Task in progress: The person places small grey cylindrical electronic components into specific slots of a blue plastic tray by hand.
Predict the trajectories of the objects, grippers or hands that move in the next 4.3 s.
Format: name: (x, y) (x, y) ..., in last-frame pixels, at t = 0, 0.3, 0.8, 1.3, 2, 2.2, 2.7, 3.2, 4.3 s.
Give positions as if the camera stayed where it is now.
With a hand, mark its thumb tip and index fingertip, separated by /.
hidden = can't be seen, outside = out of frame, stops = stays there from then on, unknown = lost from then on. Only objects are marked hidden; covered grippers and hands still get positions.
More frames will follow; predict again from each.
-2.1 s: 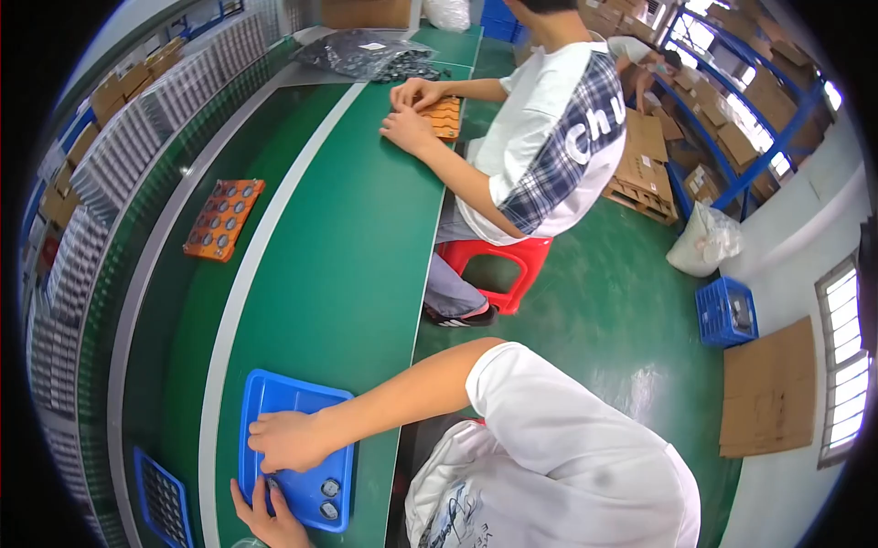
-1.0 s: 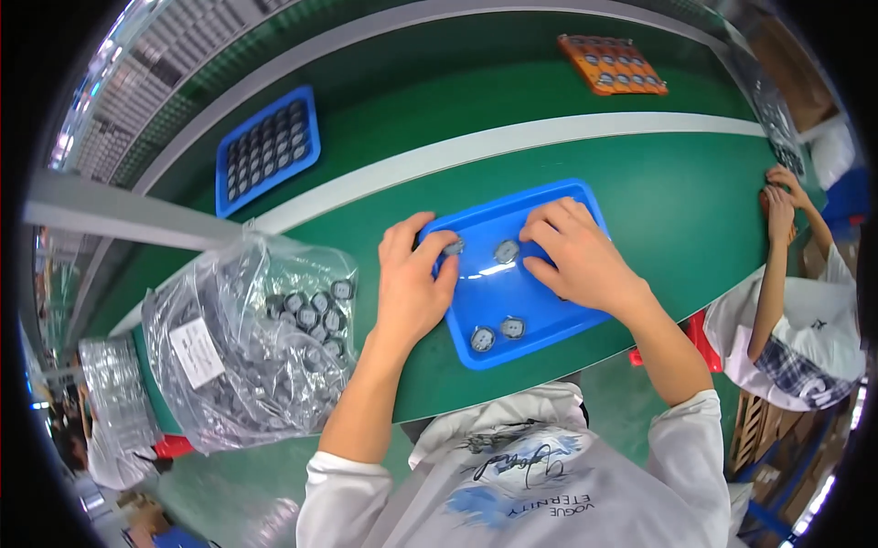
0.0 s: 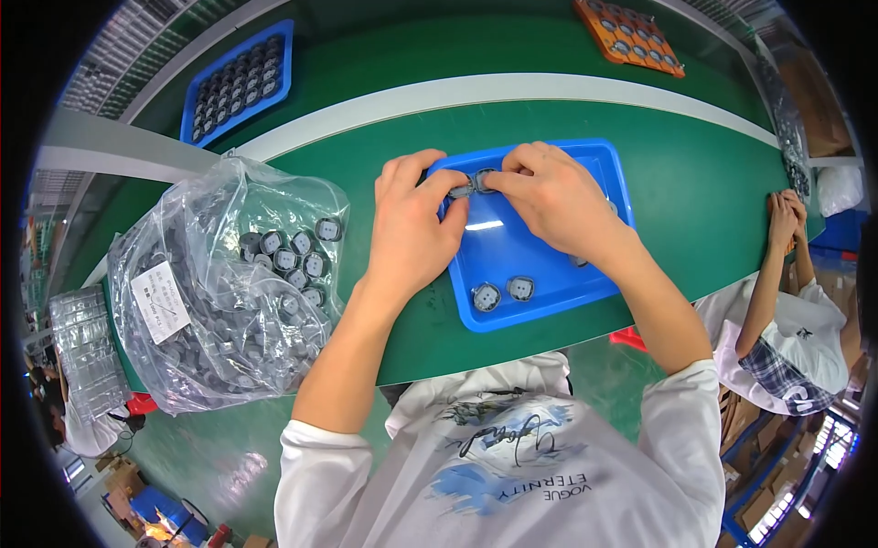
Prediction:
small grey cylindrical component: (486, 296) (486, 296) (495, 287) (487, 253) (475, 234) (479, 229) (475, 216) (474, 208) (465, 208)
small grey cylindrical component: (520, 288) (520, 288) (519, 256) (517, 226) (509, 230) (507, 228) (497, 212) (494, 204) (493, 203)
left hand: (456, 201)/(458, 181) (460, 199)/(459, 180) (484, 299)/(482, 279) (478, 267)/(477, 251) (470, 242)/(468, 229) (474, 244)/(475, 230) (471, 232)/(468, 218) (471, 223)/(469, 214) (458, 290)/(462, 272)
right hand: (508, 193)/(494, 181) (504, 196)/(493, 179) (523, 277)/(526, 261) (531, 245)/(521, 223) (531, 245)/(527, 230) (520, 248)/(517, 234) (517, 228)/(512, 213) (512, 220)/(508, 203) (502, 284)/(487, 264)

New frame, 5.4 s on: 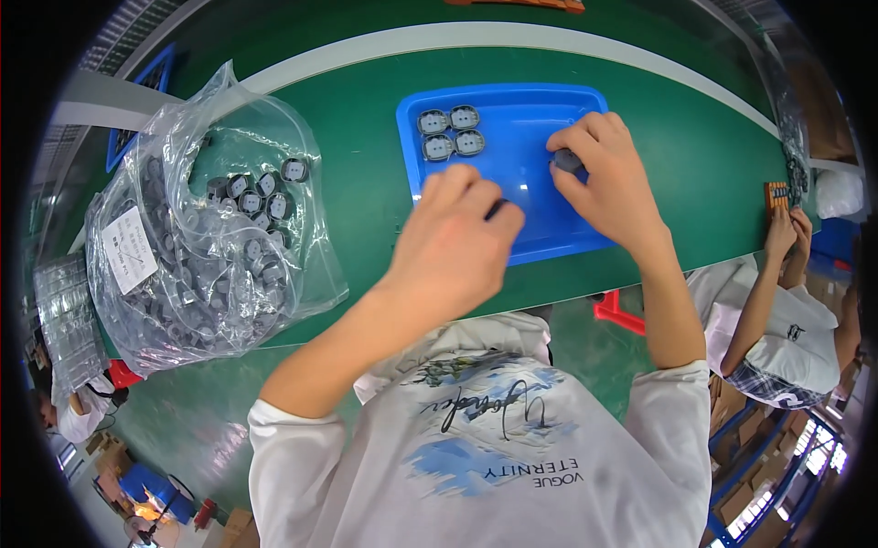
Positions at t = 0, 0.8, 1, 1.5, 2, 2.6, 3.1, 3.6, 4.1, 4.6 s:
small grey cylindrical component: (494, 210) (447, 200) (459, 203) (454, 183) (450, 175) (454, 173) (448, 174) (448, 173) (445, 175) (442, 178)
small grey cylindrical component: (567, 160) (494, 182) (496, 199) (483, 177) (476, 174) (472, 171) (478, 169) (475, 170) stops
left hand: (503, 240)/(503, 230) (442, 220)/(436, 196) (455, 220)/(447, 192) (441, 207)/(447, 188) (441, 197)/(436, 181) (465, 189)/(448, 157) (441, 196)/(429, 181) (440, 194)/(433, 186) unknown
right hand: (560, 161)/(556, 144) (493, 200)/(498, 177) (503, 192)/(505, 169) (491, 189)/(494, 166) (486, 177)/(490, 154) (483, 172)/(480, 148) (486, 178)/(485, 148) (491, 184)/(492, 165) (492, 187)/(489, 176) (509, 191)/(503, 177)

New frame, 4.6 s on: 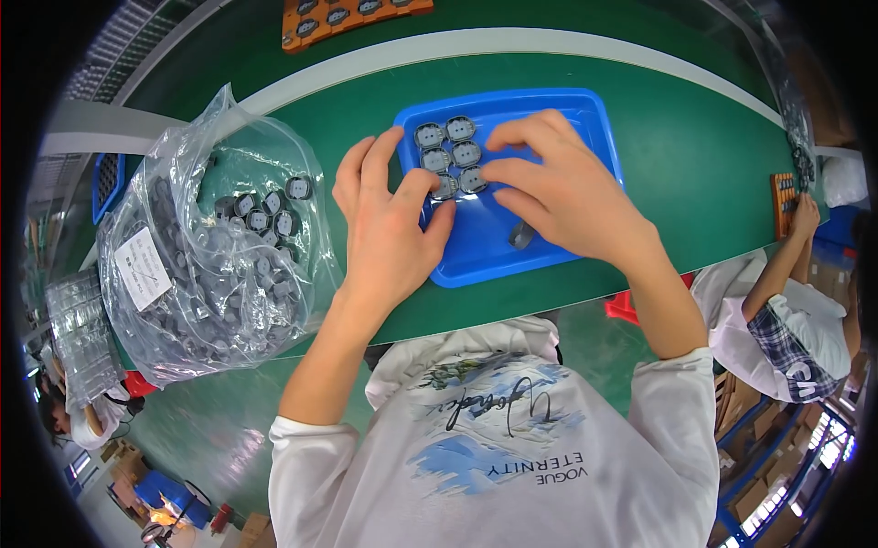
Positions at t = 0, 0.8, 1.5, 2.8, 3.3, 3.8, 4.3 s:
small grey cylindrical component: (521, 236) hidden hidden (463, 242) (455, 222) (452, 209) (454, 208)
small grey cylindrical component: hidden (562, 170) (593, 174) (500, 220) (485, 211) (480, 204) (480, 203)
left hand: (442, 208)/(433, 190) (544, 213)/(539, 204) (545, 231)/(534, 221) (453, 256)/(449, 236) (446, 245)/(444, 222) (440, 234)/(445, 220) (453, 234)/(451, 214)
right hand: (509, 197)/(502, 183) (565, 186)/(568, 167) (606, 180)/(611, 169) (508, 228)/(512, 202) (499, 229)/(498, 198) (494, 220)/(497, 192) (492, 220)/(487, 173)

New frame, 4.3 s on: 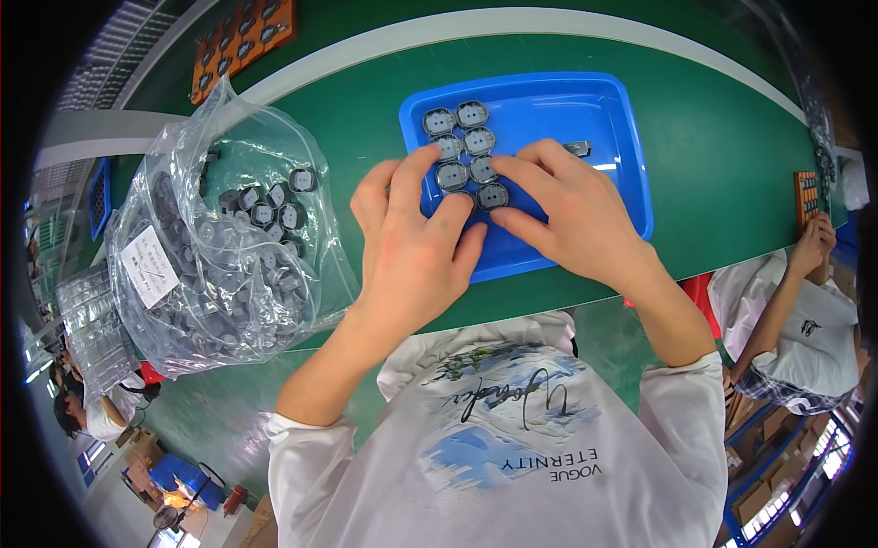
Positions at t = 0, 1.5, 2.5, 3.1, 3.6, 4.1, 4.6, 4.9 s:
small grey cylindrical component: (578, 148) (578, 148) (569, 150) (566, 167) (558, 192) (543, 210) (550, 210) (549, 218)
left hand: (465, 229)/(462, 208) (477, 214)/(471, 180) (492, 216)/(482, 142) (500, 213)/(476, 139) (328, 227)/(311, 178) (315, 220)/(305, 184) (433, 277)/(453, 241) (500, 296)/(527, 261)
right hand: (505, 214)/(500, 164) (488, 198)/(491, 149) (577, 163)/(562, 133) (576, 173)/(570, 145) (568, 205)/(569, 174) (553, 227)/(551, 197) (564, 224)/(561, 196) (555, 273)/(546, 206)

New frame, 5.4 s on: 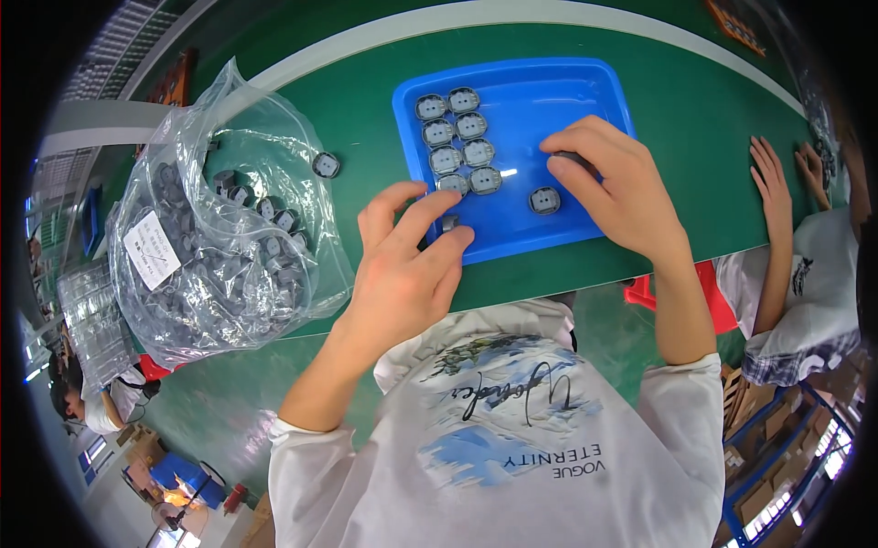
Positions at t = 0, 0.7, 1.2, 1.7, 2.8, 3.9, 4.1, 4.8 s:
small grey cylindrical component: (545, 200) (546, 212) (550, 224) (493, 211) stops
small grey cylindrical component: (450, 223) (475, 232) (467, 229) (460, 226) (455, 217) stops
small grey cylindrical component: (573, 163) hidden hidden hidden (592, 135) (573, 128) (544, 123) (532, 100)
small grey cylindrical component: (327, 164) (327, 164) (327, 164) hidden (326, 173) (353, 186) (358, 189) (491, 98)
left hand: (444, 255)/(459, 234) (479, 273)/(480, 242) (481, 281)/(484, 247) (463, 293)/(465, 247) (327, 191)/(325, 160) (369, 215)/(370, 192) (358, 210)/(354, 197) (487, 122)/(484, 118)
right hand: (564, 160)/(555, 151) (569, 215)/(584, 209) (567, 229)/(586, 221) (503, 218)/(529, 220) (591, 135)/(562, 110) (572, 132)/(570, 118) (566, 133)/(555, 119) (558, 120)/(551, 101)

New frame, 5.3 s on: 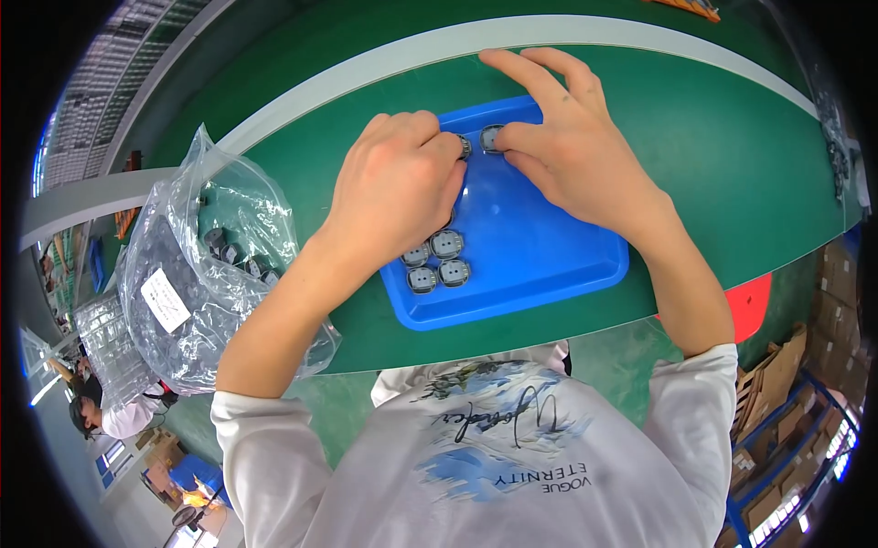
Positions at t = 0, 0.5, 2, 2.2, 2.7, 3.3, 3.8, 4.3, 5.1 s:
small grey cylindrical component: (494, 140) (492, 143) (512, 129) stops
handful of grey components: hidden hidden hidden hidden (232, 207) (206, 223) (227, 248) (336, 343) (682, 198)
left hand: (456, 166)/(449, 162) (448, 173)/(437, 164) (259, 199)/(228, 191) (239, 188)/(208, 187) (251, 217)/(242, 206) (212, 219)/(204, 211) (221, 257)/(220, 245) (347, 348)/(335, 325) (315, 237)/(301, 229)
right hand: (519, 151)/(511, 145) (516, 156)/(508, 150) (566, 134)/(560, 112) (565, 133)/(557, 110) (569, 140)/(558, 114) (622, 110)/(604, 81) (298, 250)/(283, 254) (347, 283)/(315, 301) (690, 196)/(689, 180)

